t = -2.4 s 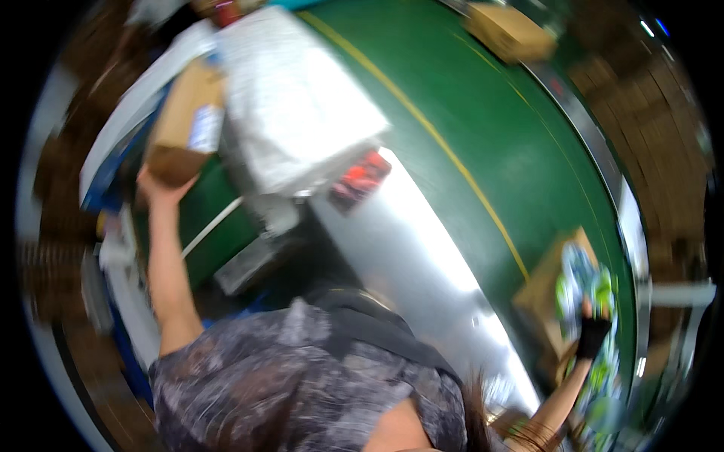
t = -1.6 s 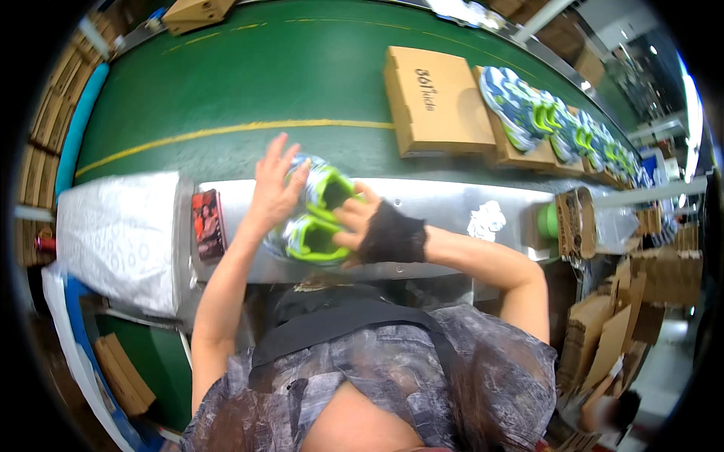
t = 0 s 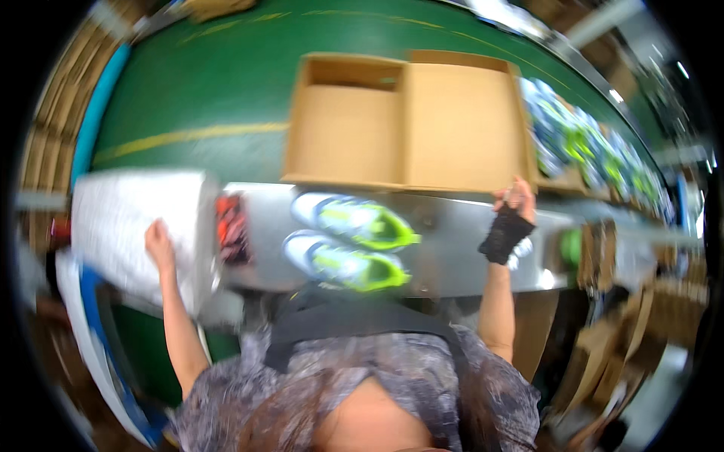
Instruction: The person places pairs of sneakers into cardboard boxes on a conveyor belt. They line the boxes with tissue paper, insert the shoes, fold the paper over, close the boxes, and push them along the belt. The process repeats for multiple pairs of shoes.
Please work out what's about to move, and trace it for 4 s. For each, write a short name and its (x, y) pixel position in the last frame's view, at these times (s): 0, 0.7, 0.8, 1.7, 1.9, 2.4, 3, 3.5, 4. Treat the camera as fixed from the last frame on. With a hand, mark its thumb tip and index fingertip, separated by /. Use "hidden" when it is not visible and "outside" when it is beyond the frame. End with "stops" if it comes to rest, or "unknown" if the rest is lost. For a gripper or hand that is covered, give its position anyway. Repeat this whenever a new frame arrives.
blue and lime sneaker: (345, 263) (345, 263) (345, 263) (345, 263) (345, 263) (329, 261) (345, 94) hidden hidden
blue and lime sneaker: (356, 220) (356, 220) (356, 220) (356, 220) (356, 220) (356, 220) (356, 220) (356, 220) (375, 223)
white patterned tissue sheet: hidden (126, 233) (149, 196) (389, 114) (392, 119) (412, 116) (423, 107) (384, 107) (373, 120)
left hand: (162, 224)/(160, 220) (95, 241)/(99, 242) (89, 195)/(96, 187) (255, 127)/(228, 110) (244, 123)/(244, 132) (272, 140)/(275, 140) (249, 141)/(245, 135) (318, 132)/(323, 119) (348, 215)/(338, 191)
right hand: (512, 188)/(511, 177) (340, 147)/(335, 139) (299, 161)/(287, 139) (579, 197)/(569, 199) (523, 233)/(523, 226) (357, 288)/(346, 243) (360, 98)/(376, 101) (389, 103)/(414, 75) (424, 235)/(424, 234)

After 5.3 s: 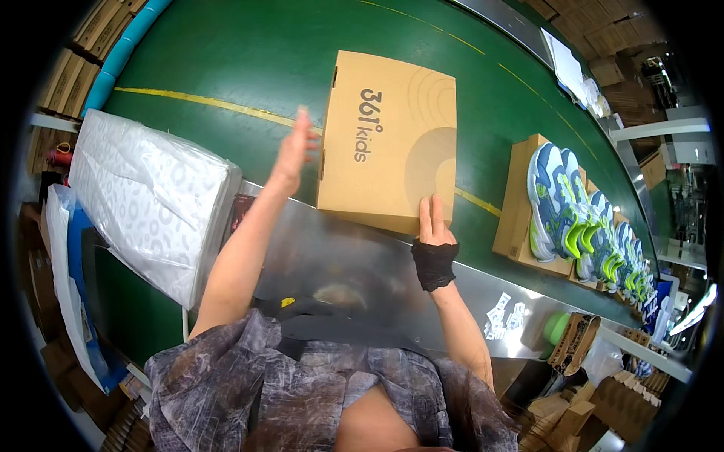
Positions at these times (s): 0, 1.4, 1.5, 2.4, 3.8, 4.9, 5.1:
brown cardboard shoe box: (388, 141) (113, 278) (98, 287) (163, 410) hidden hidden hidden
blue and lime sneaker: (550, 206) (543, 189) (547, 190) (389, 280) (354, 299) stops
blue and lime sneaker: (575, 198) (567, 175) (572, 181) (457, 257) (382, 265) stops
white patterned tissue sheet: hidden hidden hidden hidden hidden (336, 135) (435, 118)
left hand: (309, 118)/(319, 127) (90, 247)/(109, 220) (87, 292)/(100, 263) (352, 198)/(352, 171) (315, 216)/(311, 208) (352, 122)/(373, 112) (429, 205)/(423, 157)
right hand: (433, 233)/(431, 201) (556, 235)/(573, 215) (553, 235)/(570, 213) (423, 339)/(445, 311) (450, 215)/(464, 184) (392, 176)/(402, 144) (559, 174)/(566, 170)

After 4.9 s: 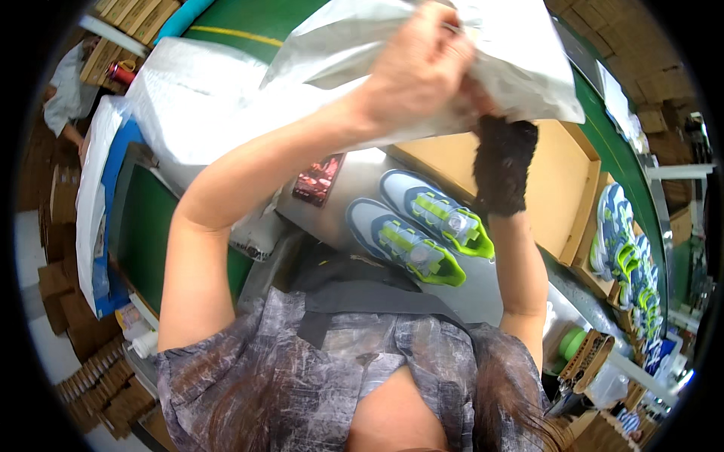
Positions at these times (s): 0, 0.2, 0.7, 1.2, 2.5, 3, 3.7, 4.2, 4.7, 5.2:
blue and lime sneaker: (405, 243) (405, 243) (405, 243) (405, 243) (444, 145) (581, 184) (446, 98) (533, 184) (497, 156) (453, 61)
white patterned tissue sheet: (452, 62) (500, 100) (576, 181) (550, 173) (493, 98) (473, 93) (486, 82) (476, 82) (451, 65) (405, 41)
left hand: (476, 45)/(482, 51) (501, 140)/(501, 103) (422, 91)/(438, 85) (374, 109)/(363, 94) (362, 81)/(371, 81) (361, 83)/(370, 78) (390, 100)/(366, 83) (369, 66)/(374, 67) (389, 75)/(366, 91) (350, 71)/(348, 62)
right hand: (483, 103)/(489, 88) (595, 162)/(601, 162) (616, 261)/(609, 264) (592, 287)/(591, 311) (494, 184)/(513, 158) (582, 208)/(588, 195) (466, 109)/(486, 116) (553, 200)/(546, 189) (529, 174)/(518, 165) (483, 81)/(493, 86)

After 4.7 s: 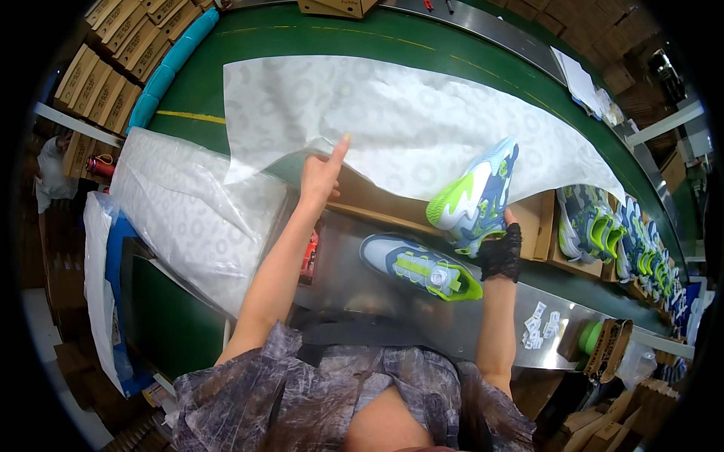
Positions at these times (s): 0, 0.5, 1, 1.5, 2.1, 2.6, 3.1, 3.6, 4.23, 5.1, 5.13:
brown cardboard shoe box: (424, 209) (424, 209) (424, 209) (424, 209) (424, 209) (424, 209) (424, 209) (425, 119) (403, 138) (181, 217) (169, 230)
blue and lime sneaker: (475, 198) (410, 112) (465, 154) (461, 138) hidden hidden hidden hidden hidden hidden hidden
blue and lime sneaker: (422, 268) (422, 268) (422, 268) (422, 268) (422, 268) (422, 268) (403, 208) (398, 148) hidden hidden hidden
blue and lime sneaker: (579, 224) (579, 224) (579, 224) (579, 224) (579, 224) (579, 224) (579, 224) (579, 224) (579, 224) (548, 190) (546, 187)
blue and lime sneaker: (603, 224) (603, 224) (603, 224) (603, 224) (603, 224) (603, 224) (603, 224) (603, 224) (603, 224) (573, 178) (573, 176)
white patterned tissue sheet: (407, 124) (354, 115) (350, 144) (386, 152) (436, 139) (420, 141) (416, 114) (416, 114) hidden hidden hidden
left hand: (349, 147)/(332, 166) (310, 155)/(306, 144) (288, 156)/(288, 152) (301, 164)/(295, 155) (328, 141)/(350, 155) (386, 187)/(383, 156) (381, 248)/(381, 200) (408, 153)/(400, 166) (352, 154)/(355, 159) (144, 241)/(172, 213) (139, 267)/(159, 238)
right hand: (510, 210)/(498, 202) (444, 131)/(456, 128) (501, 171)/(486, 161) (499, 174)/(490, 163) (389, 168)/(393, 148) (510, 277)/(512, 273) (446, 243)/(436, 227) (429, 213)/(449, 194) (449, 220)/(431, 192) (559, 232)/(576, 206) (554, 226)/(571, 201)

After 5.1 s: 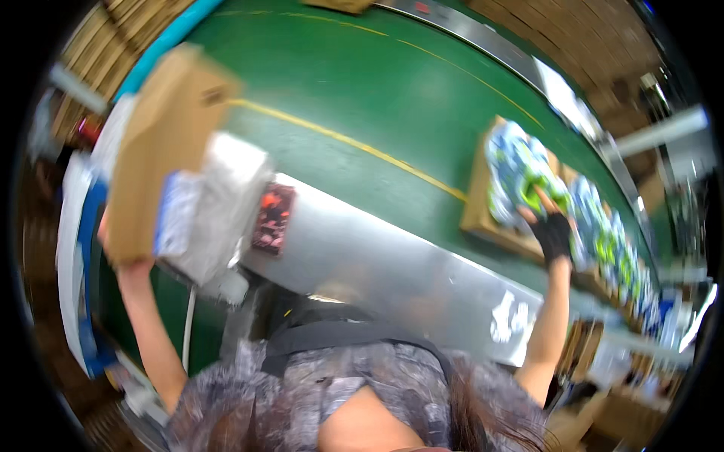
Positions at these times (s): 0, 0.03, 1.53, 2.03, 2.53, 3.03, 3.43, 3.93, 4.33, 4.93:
brown cardboard shoe box: (164, 158) (150, 173) hidden hidden hidden hidden hidden hidden hidden hidden
brown cardboard shoe box: (489, 198) (489, 198) (520, 192) (458, 152) stops
blue and lime sneaker: (511, 175) (509, 172) (367, 282) (367, 282) (367, 282) (367, 282) (367, 282) (367, 282) (367, 282) (369, 246)
blue and lime sneaker: (537, 169) (537, 168) (388, 249) stops
white patterned tissue sheet: hidden hidden hidden hidden hidden (198, 156) (397, 112) (459, 192) (463, 179) (481, 172)
small white sachet: hidden hidden hidden hidden (512, 292) (386, 135) hidden hidden hidden hidden
left hand: (125, 178)/(156, 155) (114, 206)/(139, 179) (414, 211)/(411, 201) (273, 153)/(273, 143) (186, 188)/(183, 194) (142, 123)/(155, 122) (462, 162)/(461, 121) (330, 120)/(304, 97) (309, 134)/(306, 133) (317, 141)/(317, 141)
right hand: (521, 213)/(539, 192) (516, 207)/(534, 187) (523, 241)/(553, 233) (507, 288)/(517, 289) (504, 294)/(507, 292) (372, 232)/(385, 181) (525, 164)/(531, 161) (580, 274)/(588, 293) (531, 250)/(544, 236) (411, 288)/(420, 276)

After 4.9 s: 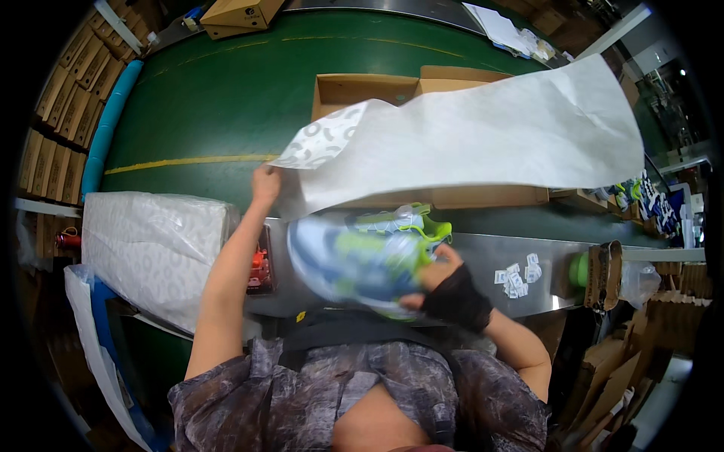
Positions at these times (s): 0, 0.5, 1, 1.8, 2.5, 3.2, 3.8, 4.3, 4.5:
brown cardboard shoe box: (424, 136) (424, 136) (424, 136) (424, 136) (369, 137) (344, 133) (341, 147) (115, 299) (157, 354)
blue and lime sneaker: (356, 262) (489, 118) (337, 141) hidden hidden hidden hidden hidden hidden
blue and lime sneaker: (405, 224) (405, 224) (405, 224) (405, 224) (338, 121) hidden hidden hidden hidden
pair of blue and lime sneakers: (575, 154) (575, 154) (575, 154) (575, 154) (575, 154) (575, 154) (575, 154) (509, 124) (506, 135)
white patterned tissue sheet: (452, 141) (410, 133) (389, 127) (392, 128) (395, 124) hidden hidden hidden hidden
left hand: (279, 168)/(279, 167) (243, 159)/(245, 159) (253, 76)/(270, 92) (359, 183)/(348, 152) (333, 117)/(337, 130) (300, 145)/(304, 156) (253, 162)/(277, 156) (124, 339)/(132, 310) (139, 326)/(158, 313)
right hand: (409, 293)/(415, 278) (523, 152)/(509, 142) (344, 166)/(348, 160) (453, 250)/(456, 242) (418, 197)/(413, 194) (405, 198)/(386, 177) (449, 179)/(450, 140) (518, 162)/(528, 140) (514, 168)/(527, 148)

